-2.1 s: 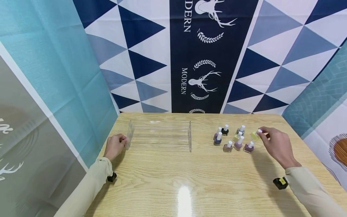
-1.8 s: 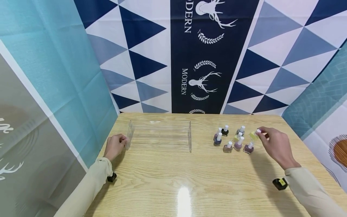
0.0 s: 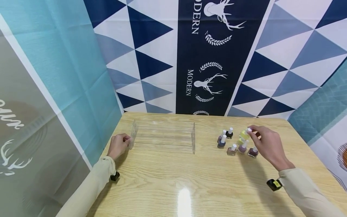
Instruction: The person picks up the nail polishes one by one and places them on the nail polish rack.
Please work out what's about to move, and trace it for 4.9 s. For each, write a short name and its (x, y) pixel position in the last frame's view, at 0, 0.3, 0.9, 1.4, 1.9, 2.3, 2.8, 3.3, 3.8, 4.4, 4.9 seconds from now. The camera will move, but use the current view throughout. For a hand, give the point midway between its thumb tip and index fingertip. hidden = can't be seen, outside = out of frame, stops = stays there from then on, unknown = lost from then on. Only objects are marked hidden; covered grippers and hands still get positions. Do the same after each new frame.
yellow nail polish bottle with white cap: (245, 134) (242, 133) (233, 131) (228, 130) (221, 129) (212, 129) (205, 128) (198, 128) (191, 129) (183, 127) (177, 125)
right hand: (254, 131) (249, 130) (241, 128) (235, 127) (227, 126) (218, 125) (212, 124) (205, 123) (197, 125) (190, 123) (183, 122)

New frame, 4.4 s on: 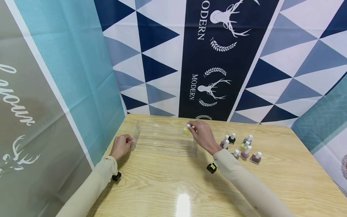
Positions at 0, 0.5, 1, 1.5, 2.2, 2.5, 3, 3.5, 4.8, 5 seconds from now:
yellow nail polish bottle with white cap: (187, 130) (180, 128) (173, 128) (167, 128) (157, 127) (154, 126) (151, 125) (149, 124) (146, 126) (146, 126)
right hand: (193, 126) (186, 125) (179, 125) (172, 124) (162, 123) (159, 122) (156, 120) (154, 119) (150, 122) (150, 121)

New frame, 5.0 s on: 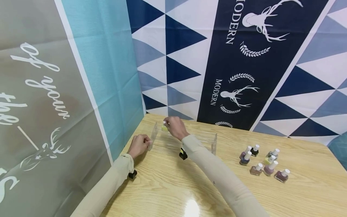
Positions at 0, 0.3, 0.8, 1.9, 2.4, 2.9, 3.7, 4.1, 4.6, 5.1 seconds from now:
right hand: (169, 123) (170, 123) (183, 122) (230, 133) (252, 140) (277, 151) (293, 170) stops

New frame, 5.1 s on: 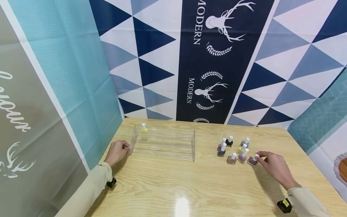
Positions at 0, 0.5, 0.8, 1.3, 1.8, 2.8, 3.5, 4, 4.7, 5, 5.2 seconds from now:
dark purple nail polish bottle with white cap: (253, 160) (255, 158) (256, 159) (255, 156) (253, 155) (248, 150) (240, 147) (235, 144) (227, 143) (224, 142) (222, 142)
right hand: (262, 157) (264, 155) (264, 155) (263, 153) (261, 151) (256, 146) (250, 144) (244, 141) (236, 139) (233, 139) (232, 138)

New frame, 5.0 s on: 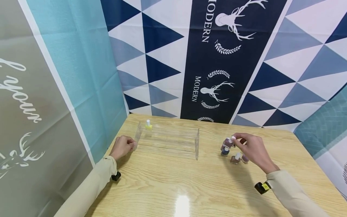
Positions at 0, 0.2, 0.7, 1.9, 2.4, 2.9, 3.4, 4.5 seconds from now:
dark purple nail polish bottle with white cap: (229, 142) (227, 141) (223, 141) (213, 138) (208, 137) (206, 136) (203, 134) (193, 131)
right hand: (239, 139) (237, 139) (232, 137) (220, 134) (216, 134) (213, 132) (210, 131) (199, 128)

